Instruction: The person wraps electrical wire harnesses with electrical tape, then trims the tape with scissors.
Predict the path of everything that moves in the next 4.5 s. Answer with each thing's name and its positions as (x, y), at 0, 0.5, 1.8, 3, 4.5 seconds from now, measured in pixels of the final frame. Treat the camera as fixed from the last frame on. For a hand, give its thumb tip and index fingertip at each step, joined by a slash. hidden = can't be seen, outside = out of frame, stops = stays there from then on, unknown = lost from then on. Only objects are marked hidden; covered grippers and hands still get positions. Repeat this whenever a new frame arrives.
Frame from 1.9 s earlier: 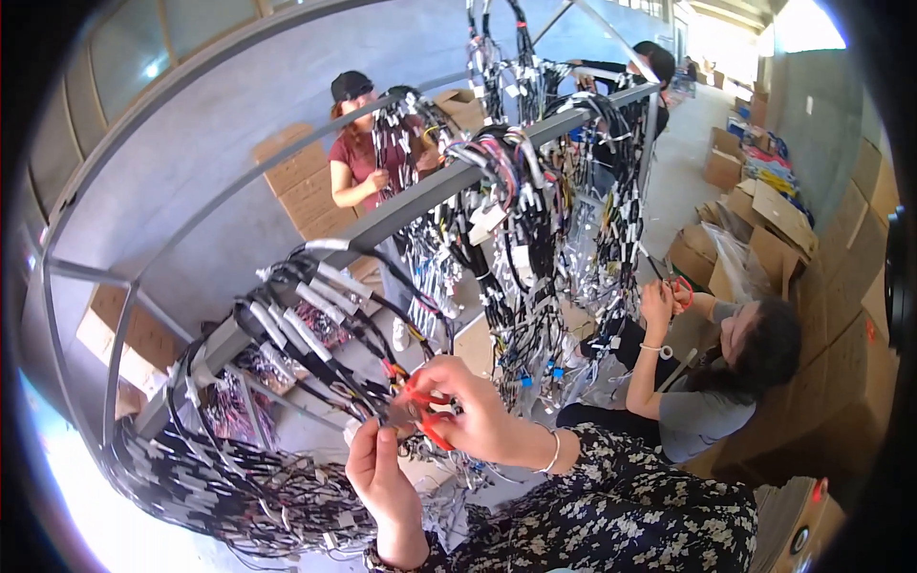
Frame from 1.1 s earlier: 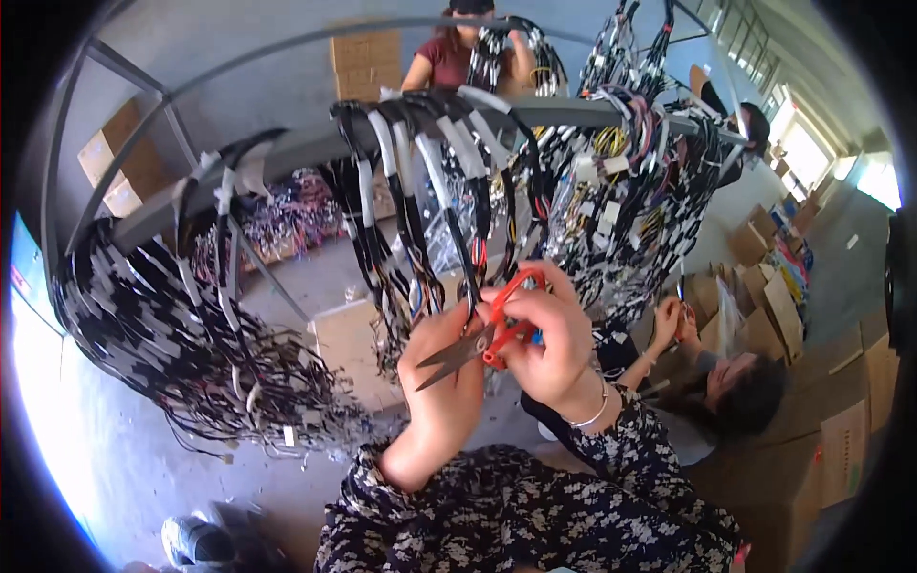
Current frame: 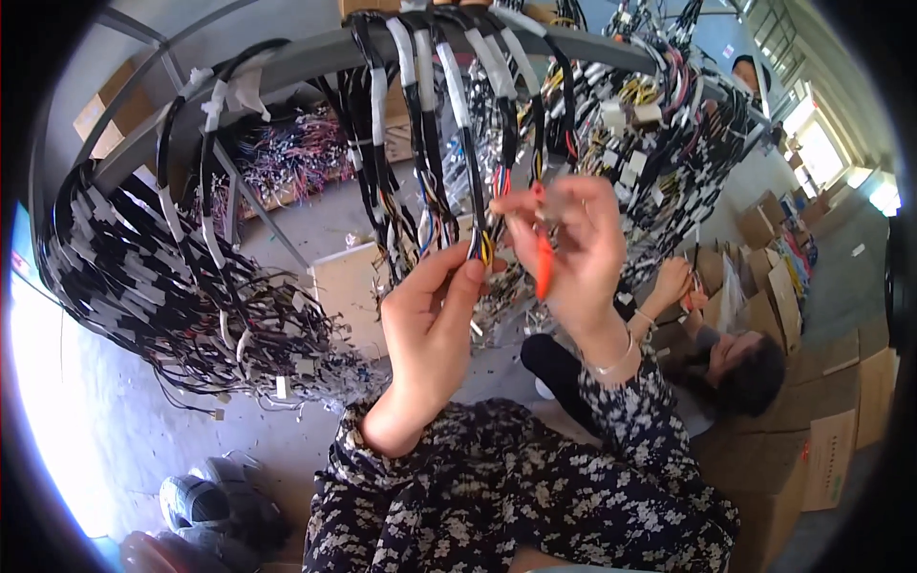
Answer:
orange-handled scissors: (542, 236) (506, 247) (554, 252) (572, 262) (528, 320)
black wire harness with white label: (480, 236) (480, 220) (492, 237) (531, 233) (469, 251)
left hand: (474, 268)/(480, 250) (479, 262)/(486, 253) (471, 242)/(478, 214) (511, 248)/(510, 219) (483, 257)/(447, 238)
right hand: (510, 233)/(542, 201) (503, 255)/(525, 210) (512, 255)/(528, 232) (558, 244)/(544, 245) (486, 334)/(525, 303)

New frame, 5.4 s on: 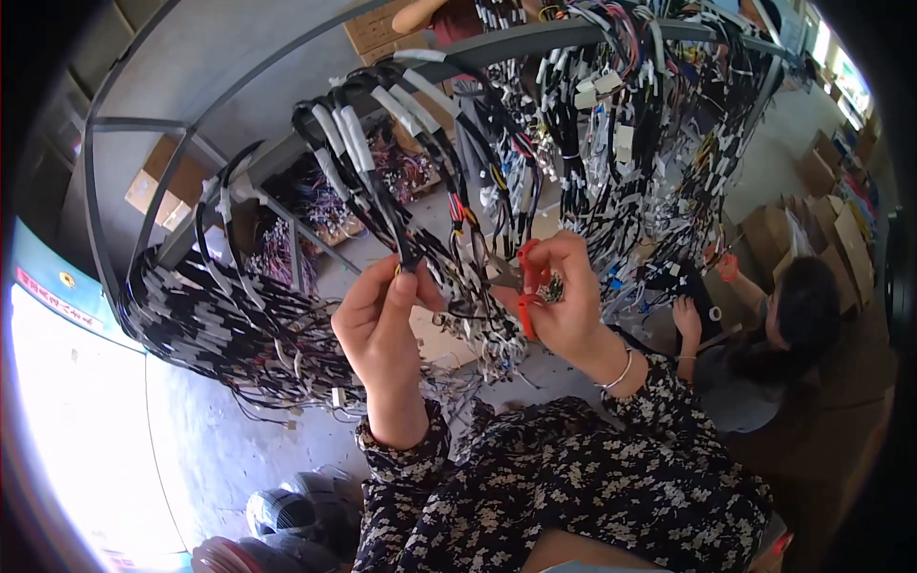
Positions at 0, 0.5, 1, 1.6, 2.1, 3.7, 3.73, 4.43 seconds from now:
orange-handled scissors: (521, 284) (466, 245) (454, 236) (460, 223) (487, 210) (505, 238) (502, 243) (497, 246)
black wire harness with white label: (405, 261) (397, 251) (389, 251) (395, 242) (399, 246) (443, 243) (445, 242) (461, 236)
left hand: (406, 273)/(411, 251) (382, 271)/(392, 256) (372, 270)/(380, 246) (379, 265)/(389, 233) (369, 262)/(394, 240) (432, 260)/(435, 231) (435, 260)/(437, 230) (455, 263)/(454, 232)
right hand: (497, 294)/(533, 258) (478, 255)/(483, 205) (461, 243)/(476, 197) (482, 212)/(495, 200) (481, 228)/(511, 185) (476, 257)/(504, 212) stops

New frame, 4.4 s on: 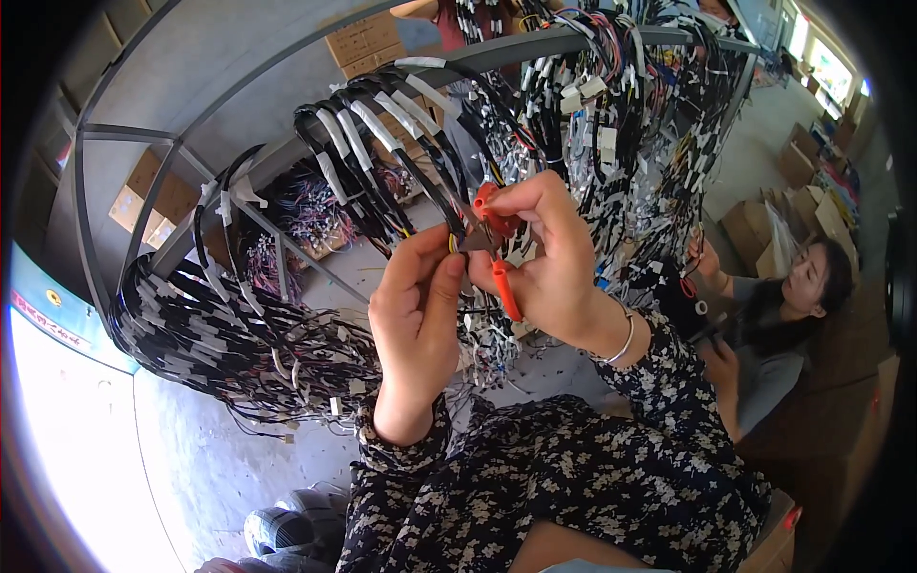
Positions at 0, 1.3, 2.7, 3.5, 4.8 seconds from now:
orange-handled scissors: (490, 241) (490, 229) (501, 236) (497, 241) (513, 254)
black wire harness with white label: (456, 233) (449, 244) (431, 257) (443, 247) (390, 266)
left hand: (451, 259)/(449, 231) (439, 267)/(430, 235) (431, 283)/(420, 237) (444, 279)/(443, 253) (390, 273)/(373, 269)
right hand: (466, 253)/(498, 207) (458, 248)/(484, 221) (467, 244)/(494, 209) (507, 240)/(517, 206) (494, 263)/(516, 235)

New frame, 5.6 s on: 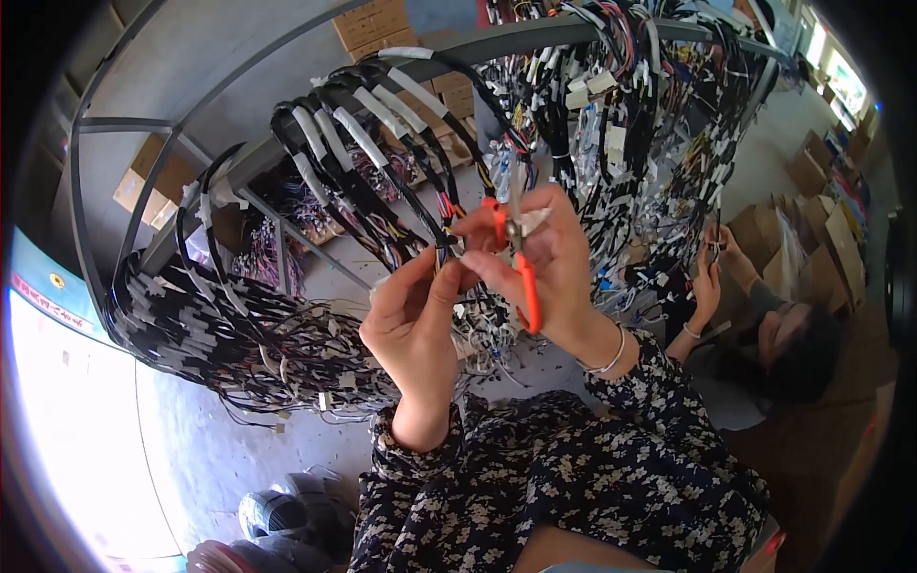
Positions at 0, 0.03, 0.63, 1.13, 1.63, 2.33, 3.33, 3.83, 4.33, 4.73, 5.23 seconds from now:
orange-handled scissors: (516, 241) (510, 237) (492, 251) (508, 255) (504, 251) (405, 198) (464, 245) (463, 246) (464, 246) (464, 253) (455, 255)
black wire harness with white label: (444, 246) (446, 245) (442, 251) (428, 262) (407, 260) (395, 262) (397, 254) (397, 254) (402, 254) (404, 255) (397, 249)
left hand: (445, 268)/(434, 249) (446, 268)/(435, 248) (435, 270)/(431, 250) (418, 285)/(422, 260) (413, 275)/(391, 265) (420, 278)/(417, 267) (408, 285)/(399, 256) (406, 286)/(388, 243) (410, 286)/(394, 242) (412, 287)/(397, 242) (399, 274)/(382, 243)
right hand: (473, 259)/(506, 219) (468, 257)/(502, 217) (453, 251)/(493, 222) (464, 259)/(501, 235) (465, 251)/(498, 222) (366, 233)/(397, 175) (473, 233)/(488, 206) (477, 234)/(493, 207) (472, 240)/(492, 210) (470, 246)/(490, 214) (441, 265)/(468, 221)

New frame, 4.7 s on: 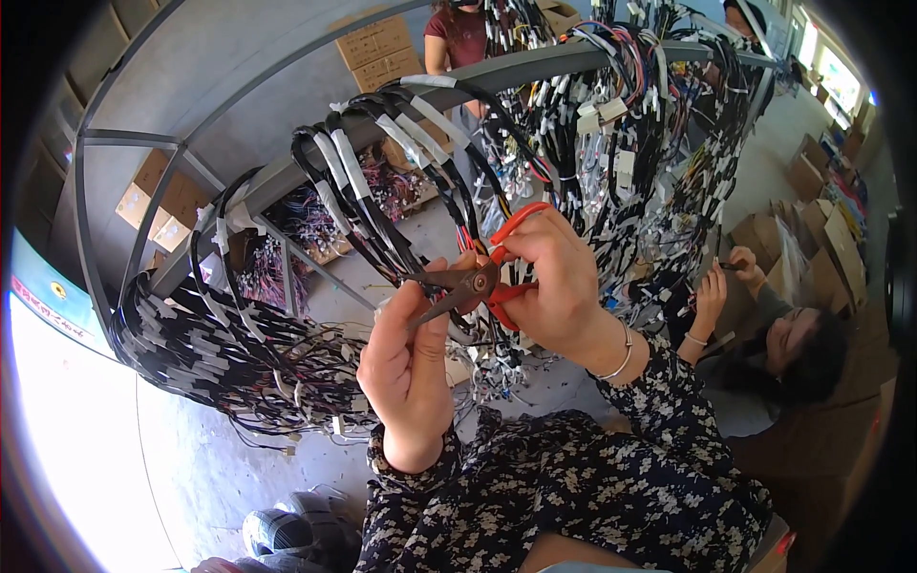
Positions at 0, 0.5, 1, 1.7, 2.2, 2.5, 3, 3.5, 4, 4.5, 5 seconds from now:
orange-handled scissors: (484, 282) (474, 284) (463, 284) (477, 277) (509, 280) (502, 283) (482, 289) (489, 271) (550, 242) (488, 213) (534, 194)
black wire harness with white label: (427, 286) (416, 278) (421, 273) (437, 274) (437, 271) (447, 285) (438, 282) (454, 274) (470, 264) (475, 254) (497, 255)
left hand: (435, 318)/(420, 274) (419, 302)/(402, 272) (433, 295)/(417, 265) (440, 295)/(428, 268) (438, 302)/(423, 267) (438, 307)/(420, 275) (435, 306)/(421, 277) (448, 300)/(442, 277) (461, 280)/(483, 260) (493, 293)/(482, 284) (477, 290)/(484, 259)
right hand: (489, 274)/(511, 245) (460, 294)/(487, 251) (459, 296)/(486, 250) (454, 289)/(480, 245) (478, 276)/(508, 238) (468, 289)/(500, 252) (457, 287)/(482, 256) (468, 267)/(486, 236) (508, 256)/(536, 232) (451, 250)/(482, 210) (490, 240)/(504, 205)

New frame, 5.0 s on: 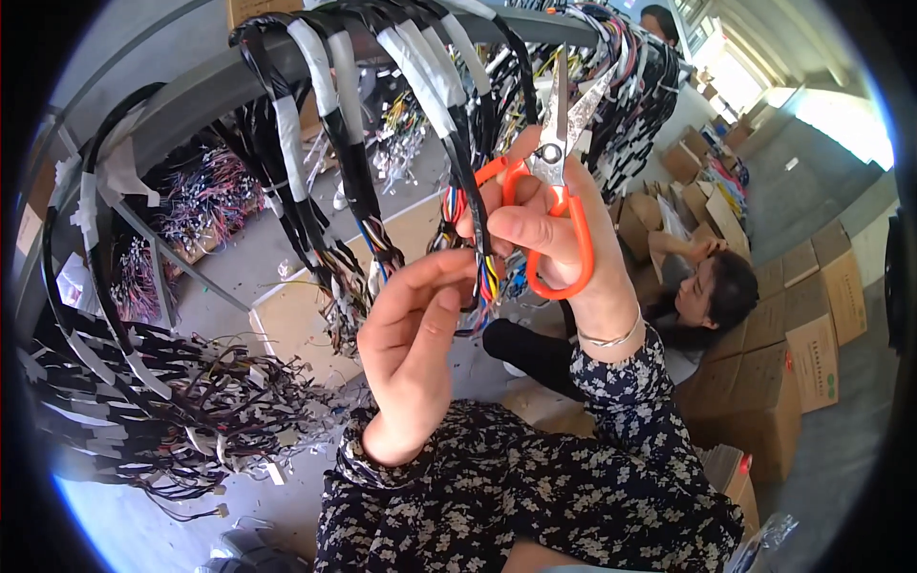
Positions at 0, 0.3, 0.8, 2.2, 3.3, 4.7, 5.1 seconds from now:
orange-handled scissors: (547, 169) (536, 179) (562, 224) (513, 259) (451, 387) (477, 310) (472, 329)
black wire harness with white label: (483, 244) (480, 248) (428, 280) (483, 266) (401, 251) (466, 242) (451, 262)
left hand: (451, 290)/(455, 248) (466, 318)/(455, 257) (447, 286)/(399, 277) (478, 313)/(486, 254) (399, 294)/(393, 228) (444, 255)/(459, 206) (443, 248)/(458, 230)
right hand: (491, 226)/(493, 180) (489, 232)/(501, 180) (516, 235)/(535, 207) (499, 244)/(557, 217) (436, 374)/(453, 366) (474, 291)/(476, 297) (472, 306)/(475, 313)

